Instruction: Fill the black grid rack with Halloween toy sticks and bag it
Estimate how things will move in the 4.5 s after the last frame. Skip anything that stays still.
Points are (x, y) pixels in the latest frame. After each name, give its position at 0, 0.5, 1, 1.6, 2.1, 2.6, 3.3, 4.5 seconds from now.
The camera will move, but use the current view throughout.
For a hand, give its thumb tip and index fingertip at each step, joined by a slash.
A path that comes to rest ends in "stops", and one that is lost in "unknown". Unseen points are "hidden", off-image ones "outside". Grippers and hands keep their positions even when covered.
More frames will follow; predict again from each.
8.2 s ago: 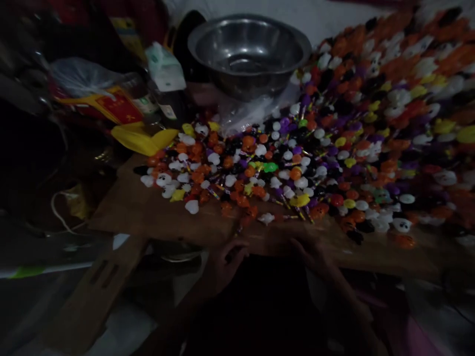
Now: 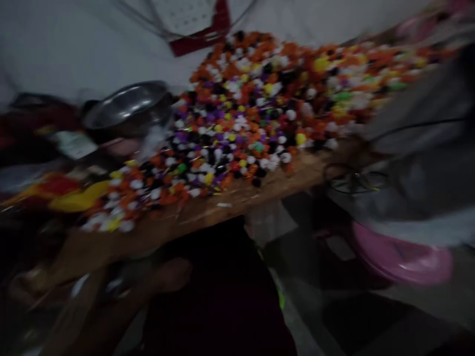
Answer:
black grid rack: hidden hidden (89, 264) (145, 231) (165, 224) (160, 225) (162, 221) (169, 209)
orange pumpkin toy stick: hidden hidden hidden hidden hidden (145, 214) (156, 194) (148, 207)
left hand: (208, 278)/(204, 271) (193, 243)/(199, 255) (91, 281)/(105, 269) (143, 250)/(130, 246) (166, 242)/(149, 238) (149, 228)/(147, 223) (147, 232)/(146, 231) (148, 235)/(149, 232)

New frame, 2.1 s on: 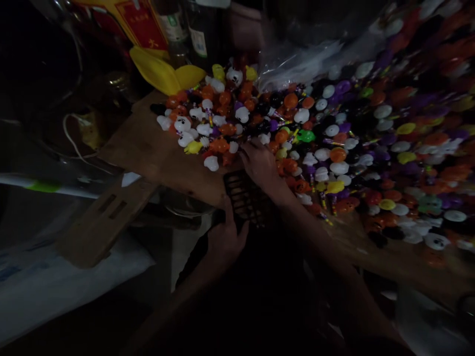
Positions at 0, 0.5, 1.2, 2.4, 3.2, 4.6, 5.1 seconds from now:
black grid rack: (249, 200) (250, 202) (258, 197) (265, 192) (270, 189) stops
orange pumpkin toy stick: hidden (239, 173) (277, 170) (257, 179) (234, 189) (215, 185) (217, 191)
white ghost toy stick: hidden (302, 203) (302, 203) (302, 203) (302, 203) (304, 205) (250, 164)
left hand: (240, 221)/(223, 197) (239, 199)/(234, 186) (230, 196)/(227, 191) (227, 197)/(229, 194) (224, 196)/(226, 194) (229, 196)/(219, 202) (227, 195)/(224, 187)
right hand: (244, 154)/(239, 153) (255, 188)/(250, 184) (261, 187)/(254, 187) (236, 190)/(236, 186) (225, 193)/(228, 193) (326, 221)/(319, 215) (231, 175)/(230, 175)

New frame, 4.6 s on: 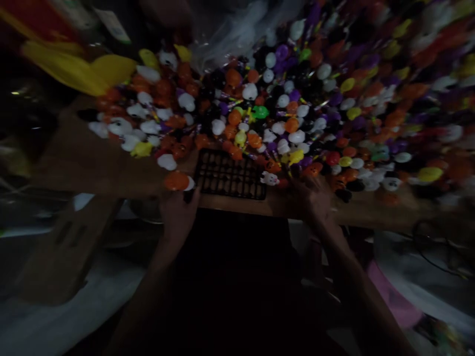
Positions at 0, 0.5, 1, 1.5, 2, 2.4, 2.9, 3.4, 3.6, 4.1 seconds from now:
white ghost toy stick: (270, 179) (202, 152) (190, 158) (192, 169) (185, 161) (188, 161) (182, 165) stops
black and purple toy stick: hidden hidden hidden hidden hidden hidden (216, 128) (205, 143) (208, 144) (211, 146)
left hand: (196, 189)/(188, 198) (193, 189)/(188, 182) (191, 194)/(178, 185) (196, 162)/(193, 156) (198, 160)/(189, 149) (198, 159)/(187, 140) (192, 164)/(181, 144) (195, 150)/(177, 110) (211, 148)/(210, 129) (173, 149)/(175, 137)
right hand: (294, 189)/(288, 185) (188, 167)/(188, 167) (188, 173)/(186, 170) (197, 178)/(193, 177) (239, 117)/(228, 117) (237, 103)/(231, 107) (229, 145)/(227, 142) (216, 158)/(215, 160) (217, 161)/(217, 160) (204, 156)/(206, 158)

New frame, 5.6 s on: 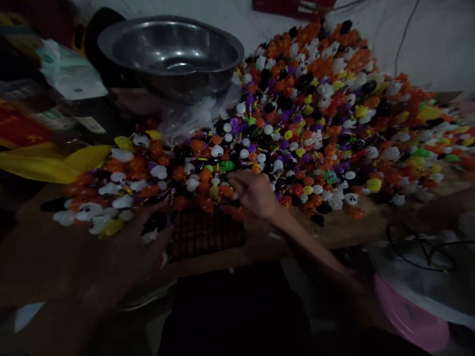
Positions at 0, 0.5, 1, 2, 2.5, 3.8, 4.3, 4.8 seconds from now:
right hand: (226, 184)/(220, 184) (293, 173)/(288, 174) (353, 197)/(346, 196) (356, 195)/(352, 193) (346, 196)/(345, 193) (293, 219)/(290, 217) (267, 239)/(262, 231) (257, 240)/(250, 232)

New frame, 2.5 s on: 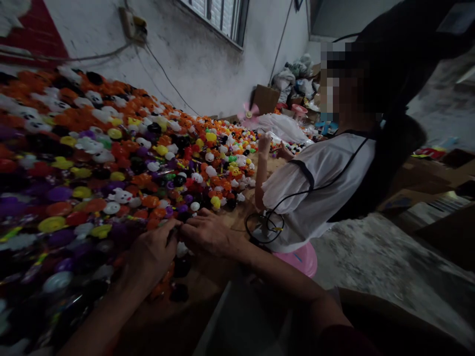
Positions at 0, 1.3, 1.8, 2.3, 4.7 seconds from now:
right hand: (180, 239)/(181, 233) outside/(103, 353) outside outside unknown

